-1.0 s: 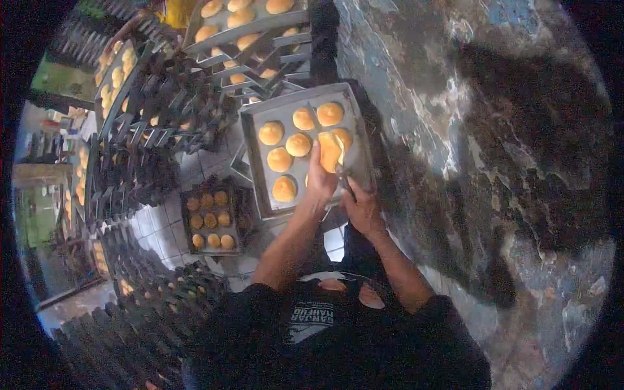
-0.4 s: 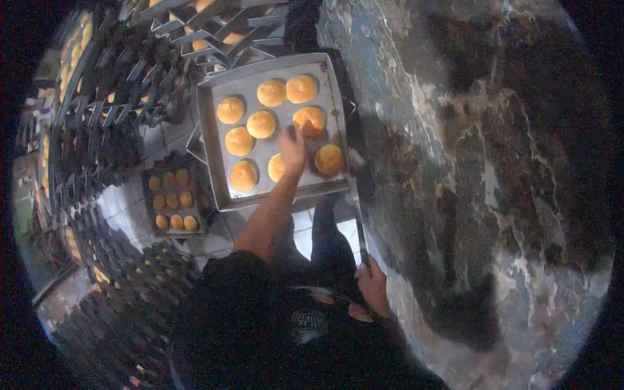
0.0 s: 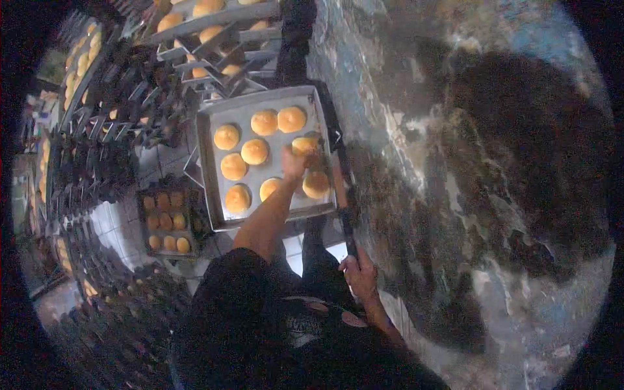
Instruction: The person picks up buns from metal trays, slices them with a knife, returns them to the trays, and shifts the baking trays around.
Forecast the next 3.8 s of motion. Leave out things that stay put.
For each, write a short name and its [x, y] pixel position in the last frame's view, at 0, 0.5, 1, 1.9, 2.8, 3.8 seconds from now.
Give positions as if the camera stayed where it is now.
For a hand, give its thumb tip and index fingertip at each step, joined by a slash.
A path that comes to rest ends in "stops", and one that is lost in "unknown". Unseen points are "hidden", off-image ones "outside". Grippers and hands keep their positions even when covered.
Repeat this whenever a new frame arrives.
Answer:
long knife with black handle: [345, 216] [276, 159] [256, 173] [278, 183] [288, 210] [327, 235]
round golden bun: [305, 149] [232, 146] [215, 139] [241, 190] [243, 172] [294, 148]
left hand: [310, 150]/[292, 143] [208, 130]/[237, 117] [201, 122]/[223, 111] [240, 146]/[247, 128] [242, 139]/[254, 131] [282, 136]/[288, 141]
right hand: [350, 256]/[351, 243] [304, 232]/[310, 202] [284, 235]/[290, 206] [295, 238]/[298, 204] [306, 243]/[305, 219] [334, 273]/[335, 262]

